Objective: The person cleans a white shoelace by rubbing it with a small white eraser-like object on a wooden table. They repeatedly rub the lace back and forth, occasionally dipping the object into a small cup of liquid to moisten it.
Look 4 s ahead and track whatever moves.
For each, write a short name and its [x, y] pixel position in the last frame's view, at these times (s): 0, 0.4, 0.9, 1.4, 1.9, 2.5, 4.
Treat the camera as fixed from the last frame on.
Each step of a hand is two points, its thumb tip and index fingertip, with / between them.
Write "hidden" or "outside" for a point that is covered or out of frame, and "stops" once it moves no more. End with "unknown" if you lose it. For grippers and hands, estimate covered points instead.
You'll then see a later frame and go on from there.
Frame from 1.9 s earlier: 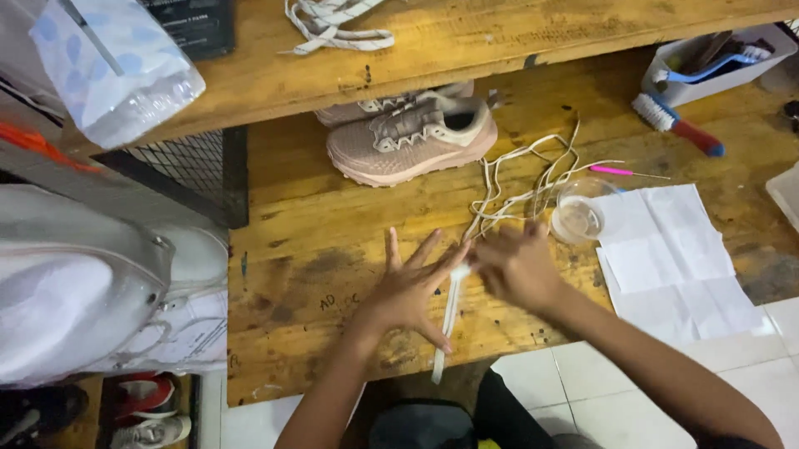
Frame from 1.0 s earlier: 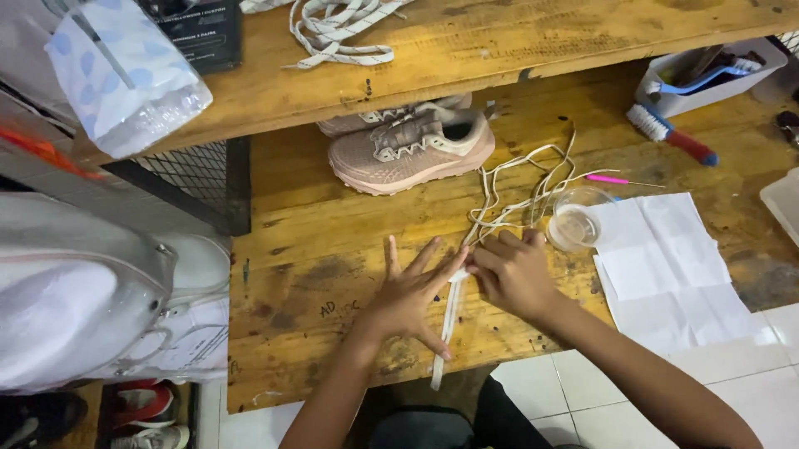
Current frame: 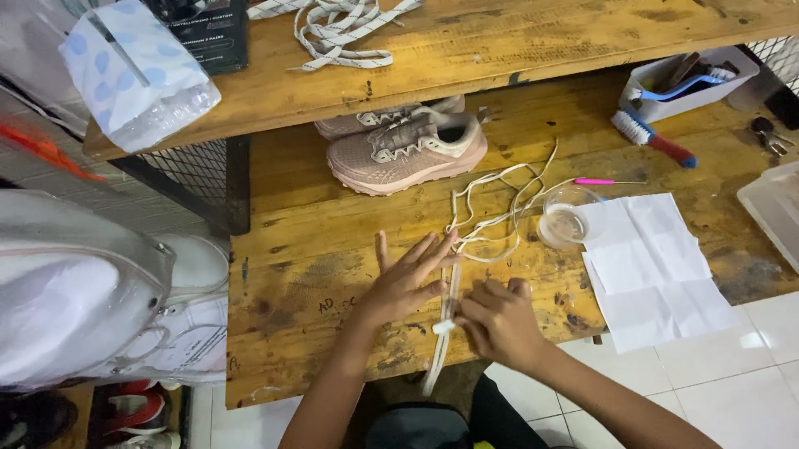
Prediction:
small white-headed toothbrush: [447, 326] [445, 333] [444, 334] [445, 334] [444, 334] [445, 335] [542, 228]
left hand: [444, 283]/[452, 230] [456, 284]/[453, 229] [451, 286]/[465, 251] [441, 278]/[453, 254] [434, 278]/[472, 270] [453, 304]/[458, 260] [449, 343]/[440, 229]
right hand: [456, 319]/[464, 317] [458, 327]/[460, 322] [458, 328]/[460, 321] [457, 327]/[463, 323] [458, 328]/[461, 323] [456, 330]/[462, 323] [580, 235]/[577, 234]

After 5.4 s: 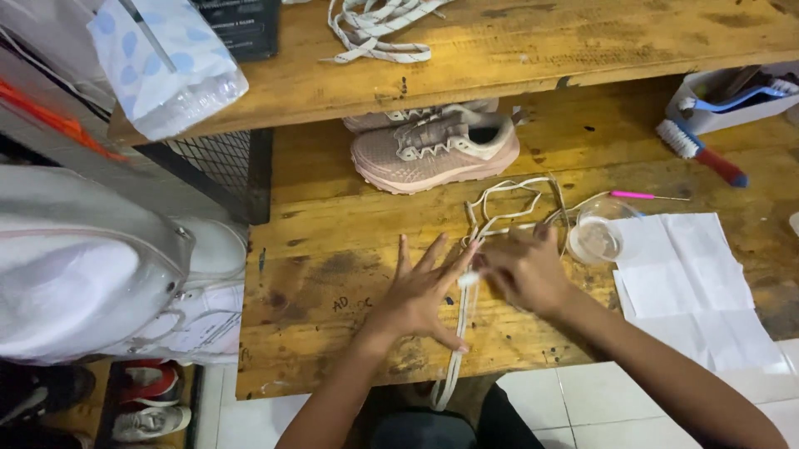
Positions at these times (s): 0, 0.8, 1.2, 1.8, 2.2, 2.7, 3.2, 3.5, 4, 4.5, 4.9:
small white-headed toothbrush: [472, 278] [470, 297] [476, 274] [471, 293] [478, 272] [464, 336] [467, 291] [471, 280] [459, 319] [458, 317] [472, 297]
left hand: [465, 361]/[470, 243] [460, 365]/[474, 249] [460, 362]/[474, 248] [460, 367]/[475, 252] [464, 364]/[478, 251] [453, 370]/[478, 251] [457, 371]/[477, 252] [456, 375]/[476, 254] [455, 373]/[475, 251] [454, 372]/[473, 246] [457, 305]/[468, 242]
right hand: [483, 274]/[484, 280] [488, 285]/[482, 293] [492, 280]/[487, 279] [487, 279]/[484, 285] [501, 262]/[485, 272] [489, 304]/[479, 313] [485, 294]/[485, 292] [486, 283]/[480, 278] [481, 307]/[473, 302] [470, 311]/[477, 310] [485, 302]/[498, 302]

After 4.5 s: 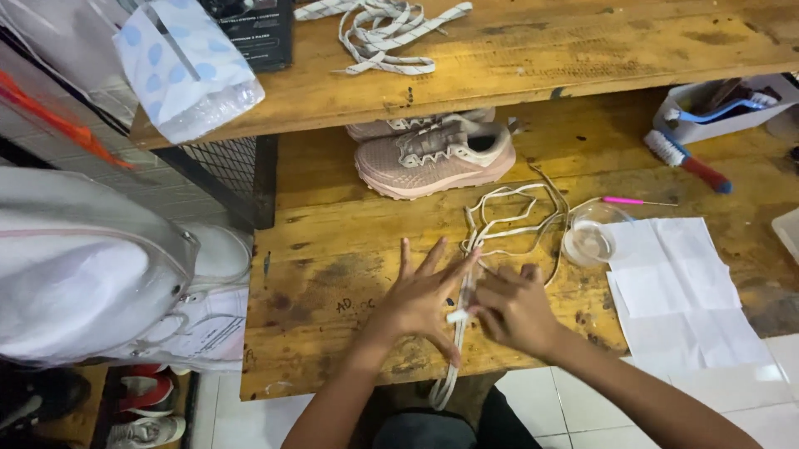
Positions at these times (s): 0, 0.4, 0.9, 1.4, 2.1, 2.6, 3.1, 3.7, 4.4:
small white-headed toothbrush: [461, 316] [474, 296] [466, 339] [472, 333] [471, 342] stops
bunch of off-white shoelaces: [474, 251] [473, 253] [474, 254] [469, 257] [464, 263] [469, 260] stops
left hand: [458, 369]/[475, 248] [461, 303]/[470, 244] [469, 288]/[470, 231] [469, 287]/[476, 238] [468, 281]/[474, 235] [478, 267]/[472, 267] [466, 222]/[471, 223] [469, 282]/[457, 287] [478, 222]/[483, 229]
right hand: [473, 310]/[479, 309] [487, 301]/[500, 301] [474, 334]/[481, 324] [485, 331]/[493, 328] [483, 340]/[494, 331] [475, 338]/[483, 330] [476, 336]/[484, 331] stops

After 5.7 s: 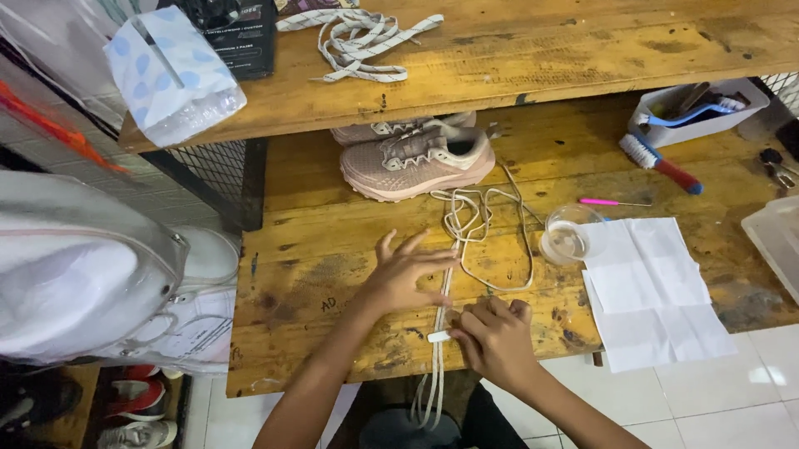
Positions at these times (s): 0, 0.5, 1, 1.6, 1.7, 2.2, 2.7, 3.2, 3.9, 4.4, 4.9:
small white-headed toothbrush: [442, 335] [440, 340] [587, 230] [494, 271] [476, 276] [455, 297] [460, 294] [450, 272] [461, 271] [460, 277] [447, 293]
left hand: [452, 305]/[457, 263] [451, 322]/[462, 263] [447, 325]/[458, 252] [446, 334]/[455, 247] [446, 336]/[457, 248] [432, 345]/[452, 246] [445, 336]/[458, 253] [449, 332]/[462, 252] [447, 331]/[460, 248] [447, 326]/[456, 245] [440, 351]/[446, 242]
right hand: [451, 332]/[459, 325] [454, 340]/[465, 334] [615, 236]/[606, 231] [513, 274]/[514, 268] [491, 278]/[497, 273] [464, 297]/[470, 287] [472, 293]/[477, 287] [464, 272]/[466, 262] [476, 273]/[482, 266] [471, 274]/[482, 263] [461, 289]/[459, 284]

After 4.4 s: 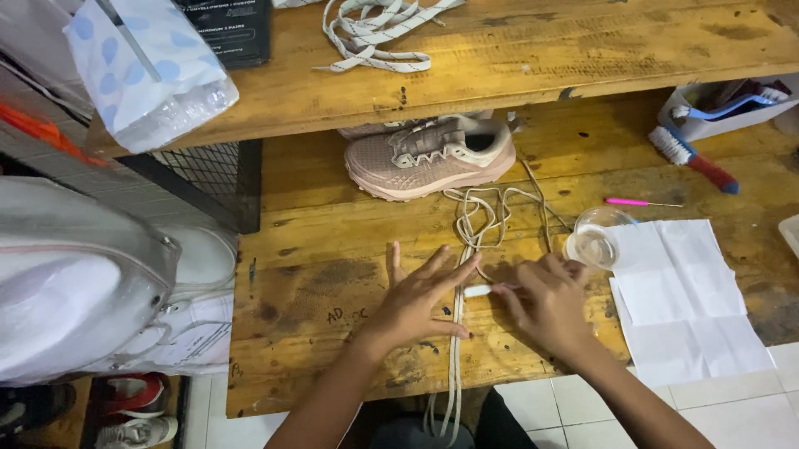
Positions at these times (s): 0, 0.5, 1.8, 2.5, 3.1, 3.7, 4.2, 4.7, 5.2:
small white-headed toothbrush: [482, 291] [467, 308] [457, 345] [462, 322] [461, 314] [458, 331] [460, 334] [463, 309] [464, 302]
left hand: [467, 345]/[478, 257] [460, 373]/[467, 254] [451, 384]/[471, 258] [449, 389]/[474, 264] stops
right hand: [494, 288]/[506, 276] [482, 303]/[480, 297] [466, 338]/[476, 335] [487, 306]/[476, 315] [483, 313]/[476, 304] [480, 321]/[480, 320] [482, 321]/[478, 330] [471, 301]/[479, 297] [470, 295]/[480, 287]

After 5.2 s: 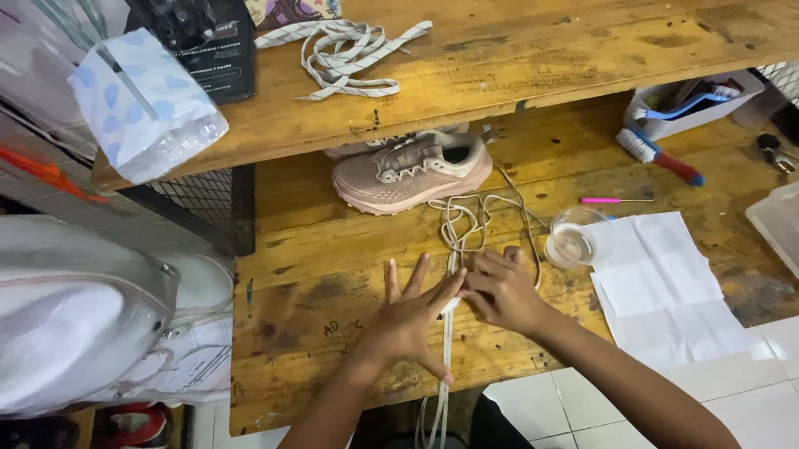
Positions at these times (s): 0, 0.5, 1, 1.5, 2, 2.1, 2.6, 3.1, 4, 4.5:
small white-headed toothbrush: [452, 303] [450, 350] [457, 302] [453, 358] [454, 331] [454, 340] [452, 366] [522, 286] [514, 276] [460, 322]
bunch of off-white shoelaces: [452, 266] [453, 264] [454, 267] [454, 268] [453, 271] [453, 273] [460, 279] [461, 284] [461, 282] [458, 275]
left hand: [446, 391]/[459, 267] [444, 389]/[462, 265] [448, 394]/[463, 270] [444, 392]/[461, 270] [449, 299]/[443, 237] [454, 302]/[445, 236] [457, 330]/[459, 249] [462, 331]/[472, 282] [458, 352]/[463, 259] [453, 371]/[449, 256]
right hand: [457, 296]/[466, 288] [460, 333]/[460, 337] [472, 290]/[467, 291] [463, 354]/[470, 345] [468, 328]/[483, 326] [467, 337]/[481, 331] [464, 361]/[477, 357] [560, 301]/[561, 297] [552, 281]/[551, 265] [479, 310]/[480, 314]

